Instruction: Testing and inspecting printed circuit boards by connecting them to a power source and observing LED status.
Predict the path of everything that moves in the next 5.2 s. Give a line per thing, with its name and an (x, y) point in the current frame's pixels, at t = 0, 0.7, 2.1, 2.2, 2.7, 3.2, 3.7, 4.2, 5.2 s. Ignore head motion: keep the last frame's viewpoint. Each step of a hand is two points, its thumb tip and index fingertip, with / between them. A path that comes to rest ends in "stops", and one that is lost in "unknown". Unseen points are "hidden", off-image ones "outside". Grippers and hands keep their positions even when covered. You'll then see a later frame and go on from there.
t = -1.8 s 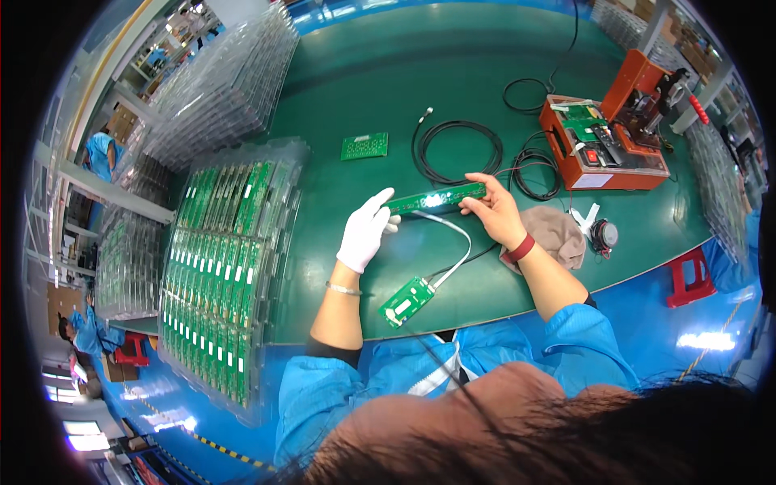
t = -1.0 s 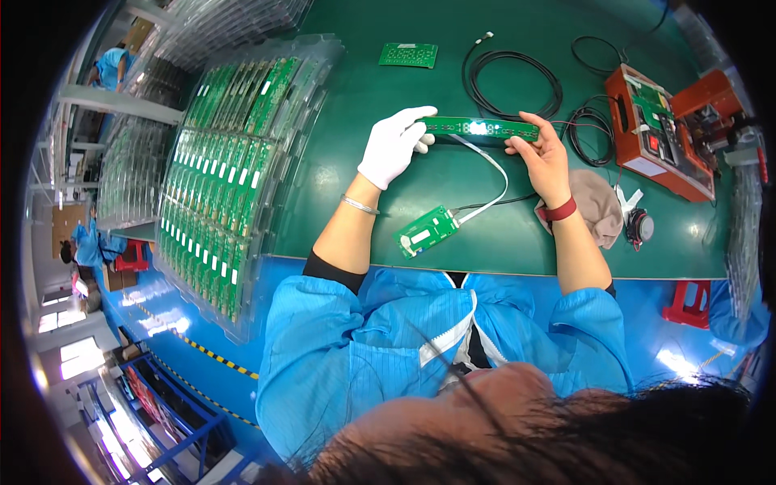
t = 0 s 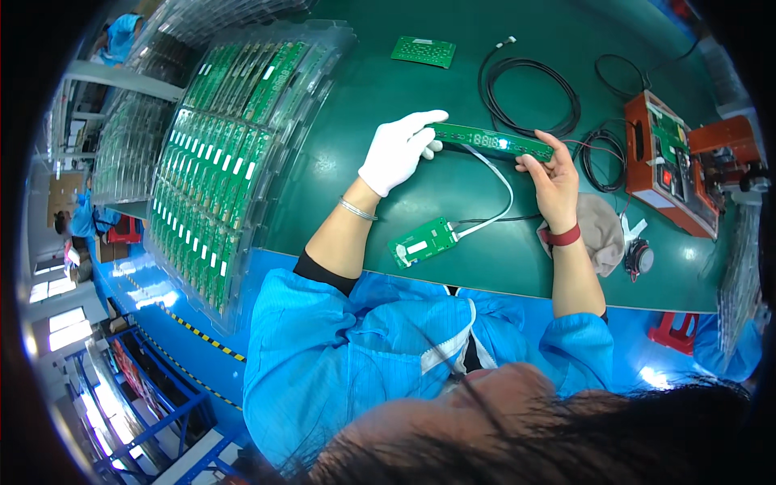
left hand: (426, 134)/(442, 117) (437, 133)/(442, 119) (442, 148)/(443, 118) (441, 148)/(442, 118) (443, 149)/(444, 120) (441, 142)/(444, 113) (443, 144)/(445, 115) (440, 144)/(442, 112) (446, 151)/(448, 123)
right hand: (527, 159)/(535, 131) (522, 158)/(530, 131) (533, 152)/(531, 135) (533, 152)/(531, 135) (534, 153)/(531, 136) (532, 150)/(530, 133) (543, 153)/(532, 133) (542, 150)/(530, 131) (531, 151)/(535, 131)

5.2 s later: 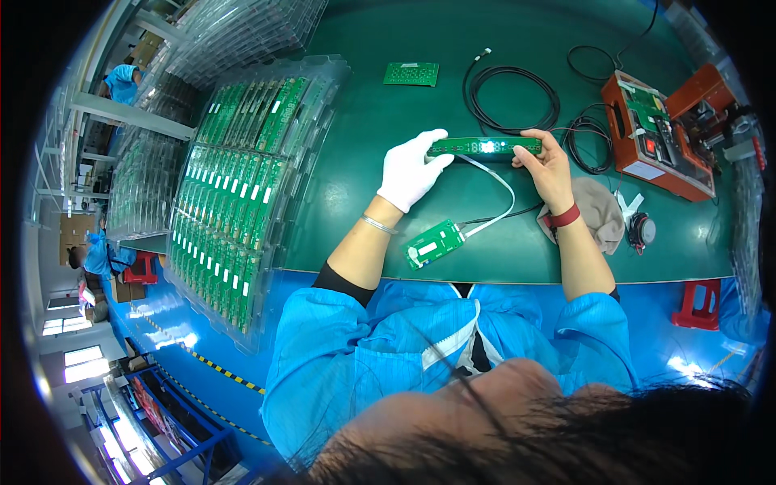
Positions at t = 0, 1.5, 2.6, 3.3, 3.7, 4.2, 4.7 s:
long green LED display circuit board: (484, 147) (484, 140) (493, 139) (493, 132) (486, 124) (498, 124) (488, 117)
white ribbon cable: (513, 198) (513, 198) (513, 198) (513, 198) (513, 198) (487, 177) (480, 179)
left hand: (443, 161)/(441, 136) (441, 156)/(438, 132) (459, 148)/(452, 130) (451, 158)/(451, 143) (452, 155)/(458, 123) (485, 161)/(485, 124) (479, 156)/(479, 121)
right hand: (520, 149)/(520, 131) (642, 229)/(651, 215) (637, 139)/(643, 128) (548, 129)/(537, 129) (526, 134)/(517, 140) (483, 177)/(486, 180) (478, 184)/(484, 189)

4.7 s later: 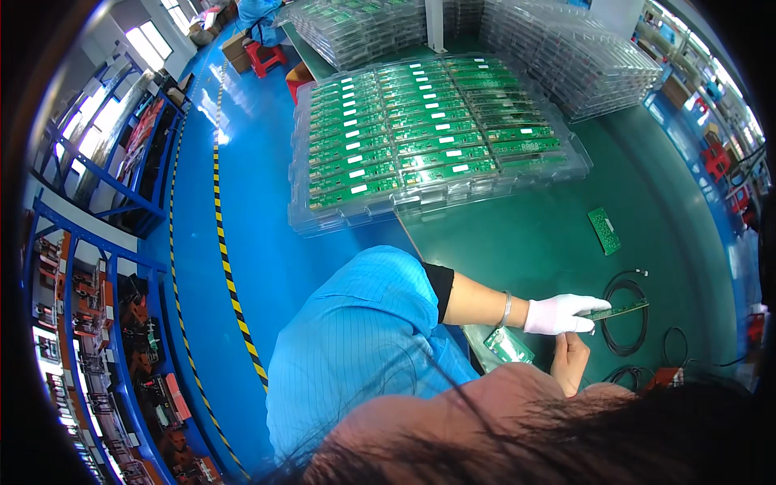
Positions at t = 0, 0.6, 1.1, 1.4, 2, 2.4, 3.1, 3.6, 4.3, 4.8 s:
long green LED display circuit board: (612, 312) (610, 329) (603, 300) (604, 283) (603, 259) (605, 260) (565, 146) (542, 154) (540, 161) (540, 161)
long green LED display circuit board: (526, 144) (526, 144) (526, 144) (526, 144) (526, 144) (526, 144) (526, 144) (526, 144) (574, 141) (591, 243)
white ribbon cable: (566, 335) (561, 336) (536, 385) (538, 386) (567, 324) (574, 325) (542, 384) stops
left hand: (584, 324)/(604, 306) (582, 331)/(604, 320) (575, 307)/(595, 295) (580, 293)/(594, 279) (581, 268)/(584, 271) (581, 266)/(579, 268) (547, 154)/(548, 143) (527, 151)/(524, 149) (560, 144)/(562, 145) (585, 235)/(598, 233)
right hand: (560, 335)/(557, 340) (557, 335)/(555, 337) (565, 331)/(562, 329) (566, 331)/(561, 329) (570, 329)/(565, 325) stops

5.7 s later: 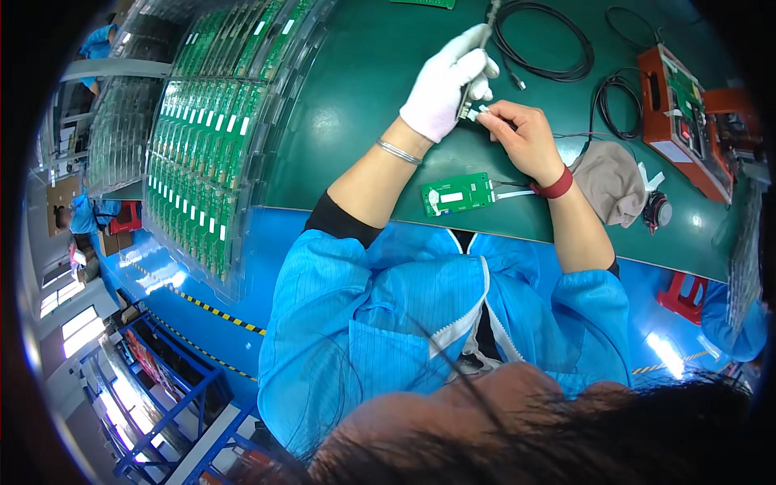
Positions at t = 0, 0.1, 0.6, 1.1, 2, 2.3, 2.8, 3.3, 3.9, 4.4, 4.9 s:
long green LED display circuit board: (479, 55) (484, 59) (489, 53) (507, 50) (486, 46) (478, 64) (482, 84) (479, 89) (494, 94) (482, 69) (481, 54)
white ribbon cable: (518, 194) (518, 193) (517, 187) (501, 214) (500, 201) (558, 160) stops
thin red and black power wire: (580, 135) (579, 134) (578, 128) (577, 136) (575, 151) (621, 118) (636, 132) (628, 117) (623, 110) (623, 92) (623, 92)
left hand: (481, 58)/(485, 33) (484, 62)/(489, 37) (485, 65)/(483, 39) (493, 64)/(491, 38) (474, 65)/(474, 39) (479, 78)/(488, 53) (478, 102)/(494, 79) (470, 112)/(483, 88) (480, 112)/(494, 76) (445, 84)/(443, 57) (444, 72)/(440, 49)
right hand: (484, 119)/(484, 126) (484, 120)/(484, 127) (481, 122)/(484, 130) (490, 119)/(491, 130) (491, 112)/(488, 112) (543, 82)/(529, 76) (546, 81)/(531, 75) (537, 82)/(522, 82) (546, 79)/(534, 84) (560, 73)/(550, 72) (660, 127)/(675, 122)

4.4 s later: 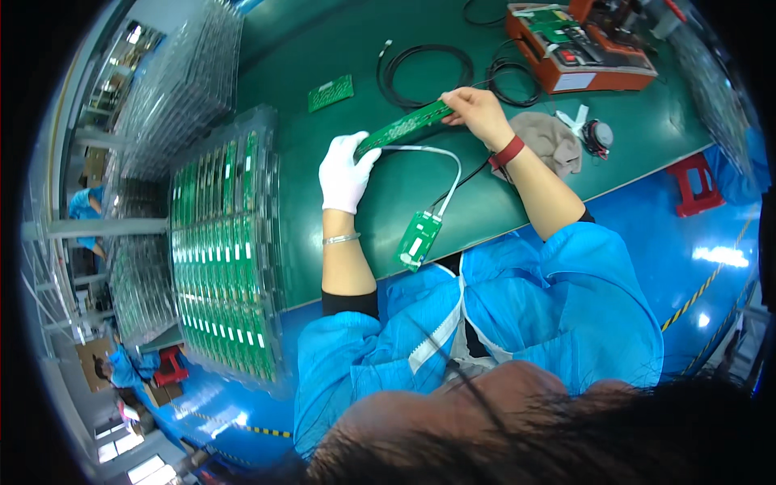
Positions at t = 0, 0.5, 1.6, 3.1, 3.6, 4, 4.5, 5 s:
left hand: (376, 157)/(364, 137) (371, 148)/(359, 132) (353, 135)/(348, 124) (349, 137)/(351, 123) (349, 139)/(350, 124) (351, 139)/(351, 125) (345, 135)/(351, 128) (357, 136)/(362, 130)
right hand: (448, 94)/(443, 98) (554, 70)/(560, 55) (461, 92)/(447, 87) (448, 103)/(436, 89) (449, 103)/(436, 88) (448, 103)/(437, 88) (450, 102)/(437, 90) (445, 119)/(434, 96)

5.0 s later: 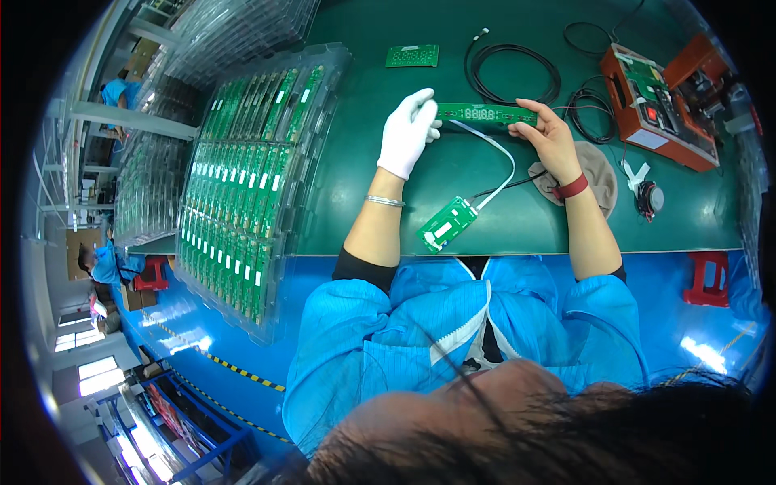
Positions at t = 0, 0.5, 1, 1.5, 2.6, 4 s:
left hand: (430, 107)/(436, 103) (440, 120)/(429, 106) (431, 118)/(440, 105) stops
right hand: (519, 125)/(516, 100) (516, 129)/(514, 104) (525, 121)/(522, 101) (532, 114)/(520, 100) stops

